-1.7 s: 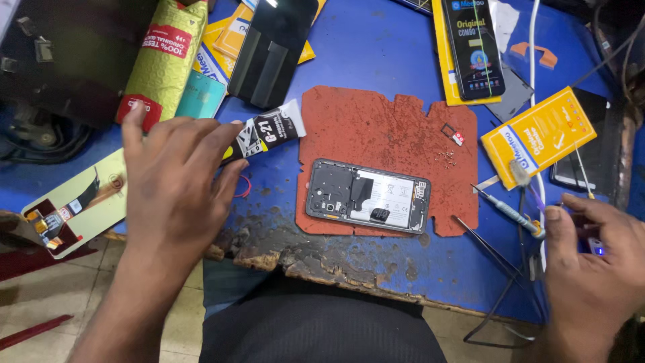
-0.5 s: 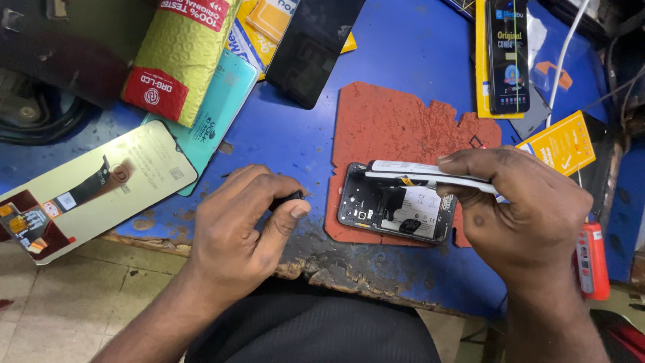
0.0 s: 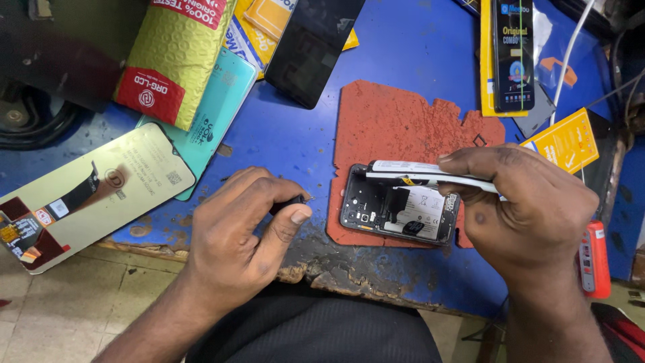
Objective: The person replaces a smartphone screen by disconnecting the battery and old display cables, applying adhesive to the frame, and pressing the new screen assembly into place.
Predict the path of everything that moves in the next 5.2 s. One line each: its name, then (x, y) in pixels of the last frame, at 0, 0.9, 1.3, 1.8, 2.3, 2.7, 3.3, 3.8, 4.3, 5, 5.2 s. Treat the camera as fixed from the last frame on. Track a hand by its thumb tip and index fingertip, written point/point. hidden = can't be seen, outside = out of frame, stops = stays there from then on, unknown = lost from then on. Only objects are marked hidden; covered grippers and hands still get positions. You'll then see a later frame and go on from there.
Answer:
black and white glue tube: (428, 173) (437, 170) (451, 174) (471, 182) (488, 190) (503, 197) (526, 206) (534, 214) (532, 230) (527, 252) (526, 255)
black glue cap with pin: (287, 204) (286, 203) (285, 201) (284, 201) (282, 198) (281, 197) (281, 192) (281, 190) (284, 188) (284, 184) (286, 183)
left hand: (309, 204)/(296, 197) (308, 205)/(295, 198) (306, 202)/(295, 195) (305, 201)/(293, 196) (301, 198)/(292, 194) (299, 197)/(293, 192) (298, 189)/(289, 186) (298, 188)/(287, 185) (300, 184)/(289, 184) stops
right hand: (472, 171)/(458, 162) (472, 160)/(467, 160) (480, 164)/(483, 166) (495, 172)/(504, 182) (514, 180)/(522, 188) (533, 190)/(536, 197) (562, 203)/(558, 204) (569, 210)/(564, 211) (566, 223)/(567, 228) (563, 255)/(563, 247) (562, 259)/(562, 250)

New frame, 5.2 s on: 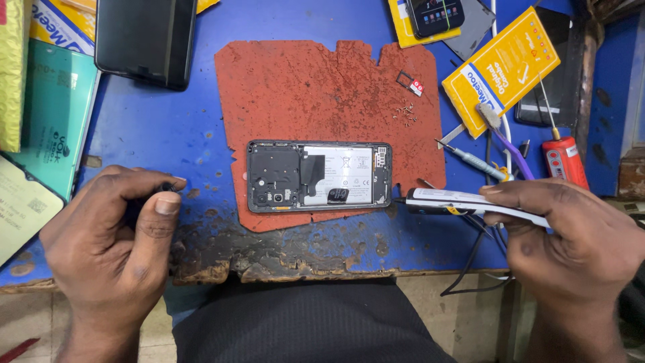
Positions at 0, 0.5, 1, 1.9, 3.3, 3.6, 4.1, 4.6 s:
black and white glue tube: (470, 204) (456, 207) (432, 207) (381, 207) (318, 205) (318, 193) (322, 170) (323, 152)
black glue cap with pin: (159, 190) (161, 191) (157, 195) (158, 205) (157, 211) stops
left hand: (174, 184)/(169, 185) (174, 182)/(169, 184) (175, 187)/(167, 190) (174, 198)/(170, 196) (178, 209)/(163, 187) stops
right hand: (510, 200)/(504, 191) (501, 205)/(490, 196) (472, 203)/(461, 191) (433, 209)/(406, 186) (361, 192)/(337, 181) (368, 181)/(340, 169) (366, 156)/(343, 150) (353, 130)/(349, 135)

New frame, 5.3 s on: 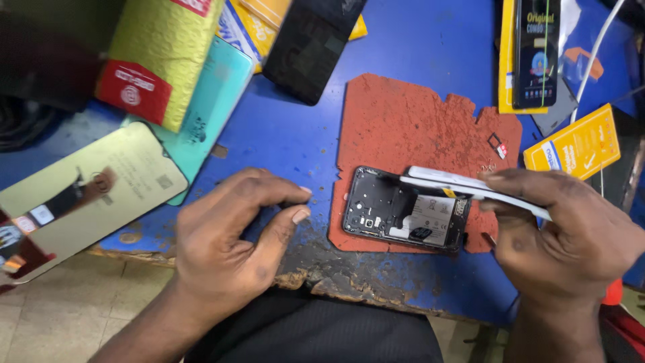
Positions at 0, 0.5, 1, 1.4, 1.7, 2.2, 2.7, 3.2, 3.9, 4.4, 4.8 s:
black and white glue tube: (468, 187) (463, 239) (453, 244) (450, 247) (469, 279) (419, 293) (274, 116) (272, 103) (272, 100) (281, 101) (286, 101)
black glue cap with pin: (331, 200) (368, 192) (394, 209) (390, 210) (381, 204) (256, 241) (279, 84) (261, 75) (262, 78) (270, 73) (273, 72)
black phone back cover: (625, 166) (625, 166) (625, 166) (625, 166) (625, 166) (625, 166) (625, 166) (625, 166) (611, 151) (605, 145) (593, 140)
yellow Meetoo combo box: (573, 144) (573, 144) (573, 144) (573, 144) (573, 144) (573, 144) (573, 144) (573, 144) (573, 144) (563, 138) (553, 135)
left hand: (302, 207)/(295, 193) (378, 234)/(382, 217) (403, 261)/(399, 248) (399, 262)/(399, 248) (398, 248)/(390, 236) outside/(421, 264) (292, 148)/(311, 90) (256, 119)/(271, 100) (262, 123)/(282, 110) (273, 129)/(290, 119) (278, 132)/(293, 123)
right hand: (501, 184)/(509, 187) (499, 231)/(482, 213) (482, 231)/(465, 216) (480, 233)/(462, 218) (491, 248)/(482, 223) (448, 283)/(422, 225) (611, 107)/(636, 72) outside (602, 168)/outside (606, 142)/outside (607, 140)/(615, 134)

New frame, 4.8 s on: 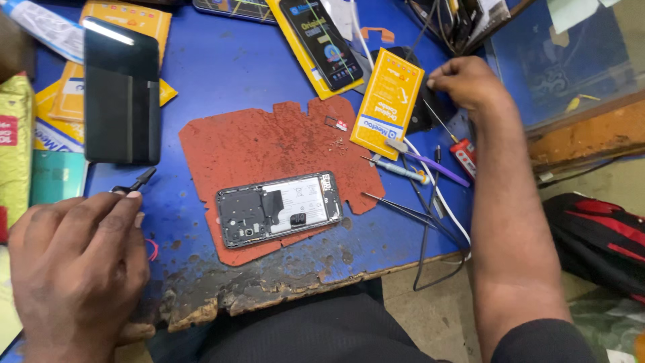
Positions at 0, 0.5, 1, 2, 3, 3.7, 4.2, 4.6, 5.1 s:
black and white glue tube: (119, 193) (116, 197) (14, 287) stops
black glue cap with pin: (145, 177) (133, 182) (129, 183) (129, 183) (129, 183) hidden hidden hidden hidden
black phone back cover: (419, 91) (420, 93) (479, 67) (250, 266) (198, 265) (146, 243) (146, 242) (147, 230) (85, 232)
red rotary glue remover tool: (465, 157) (465, 157) (465, 157) (484, 197) (337, 253) (325, 268) (313, 286) (297, 278) (317, 236)
yellow Meetoo combo box: (387, 104) (376, 101) (368, 104) stops
left hand: (128, 216)/(131, 204) (122, 218)/(131, 206) (183, 228)/(175, 196) (178, 213)/(257, 162) (91, 215)/(186, 157) outside/(63, 158) outside/(52, 158) (16, 265)/(136, 163) (185, 253)/(167, 184)
right hand: (430, 86)/(435, 78) (410, 86)/(425, 79) (487, 71)/(510, 50) (445, 183)/(458, 150) (346, 254)/(333, 225) (330, 273)/(320, 239) (320, 288)/(310, 256) (307, 288)/(278, 251) (321, 239)/(316, 206)

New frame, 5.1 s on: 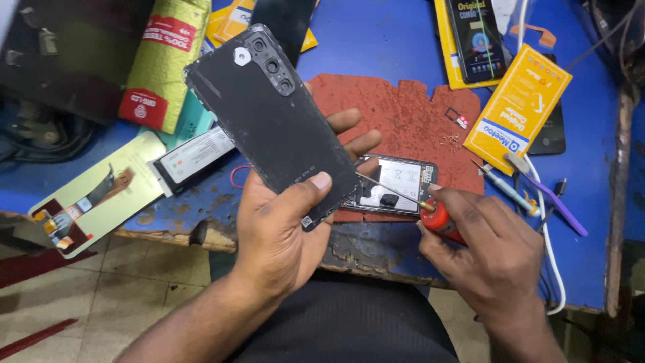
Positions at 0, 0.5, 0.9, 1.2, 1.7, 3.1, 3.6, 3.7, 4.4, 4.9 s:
black phone back cover: (272, 126) (276, 134) (281, 134) (282, 134) (273, 130) (253, 130) (252, 130) (251, 131) (248, 128) (261, 127)
red rotary glue remover tool: (437, 218) (431, 221) (431, 223) (431, 223) (421, 228) (401, 238) (394, 243) (392, 244) (385, 253) (386, 255)
left hand: (325, 180)/(328, 114) (319, 180)/(327, 126) (321, 182)/(329, 129) (322, 182)/(332, 129) (319, 178)/(319, 116) (307, 175)/(277, 94) (310, 173)/(276, 89) (307, 174)/(276, 89) (306, 174)/(272, 87) (258, 147)/(281, 85)
right hand: (428, 225)/(440, 189) (423, 230)/(432, 194) (425, 229)/(433, 198) (423, 233)/(431, 199) (415, 234)/(423, 203) (391, 244)/(402, 210) (385, 252)/(393, 215) (383, 253)/(392, 216) (377, 258)/(383, 222) (375, 264)/(379, 226)

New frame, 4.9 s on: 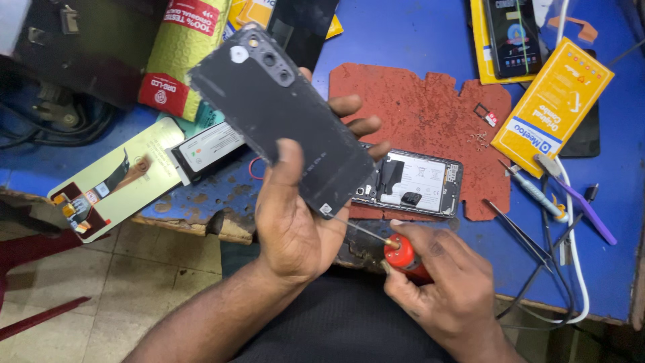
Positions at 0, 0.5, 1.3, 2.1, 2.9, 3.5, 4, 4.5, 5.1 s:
black phone back cover: (282, 119) (276, 173) (280, 196) (295, 206) (301, 203) (293, 196) (271, 185) (274, 185) (227, 183)
red rotary glue remover tool: (404, 256) (434, 245) (428, 246) (421, 255) (409, 268) (393, 285) (390, 303) (404, 300) (389, 295)
left hand: (279, 141)/(304, 75) (337, 234)/(262, 84) (367, 245)/(292, 133) (378, 232)/(308, 145) (385, 195)/(306, 145) (379, 180)/(286, 146) (340, 139)/(247, 160) (333, 129)/(240, 160) (255, 131)/(237, 187)
right hand: (391, 264)/(398, 225) (413, 251)/(432, 212) (409, 250)/(426, 212) (406, 263)/(417, 223) (394, 273)/(405, 232) (380, 292)/(384, 251) (374, 313)/(374, 269) (383, 311)/(387, 267) (369, 313)/(370, 264)

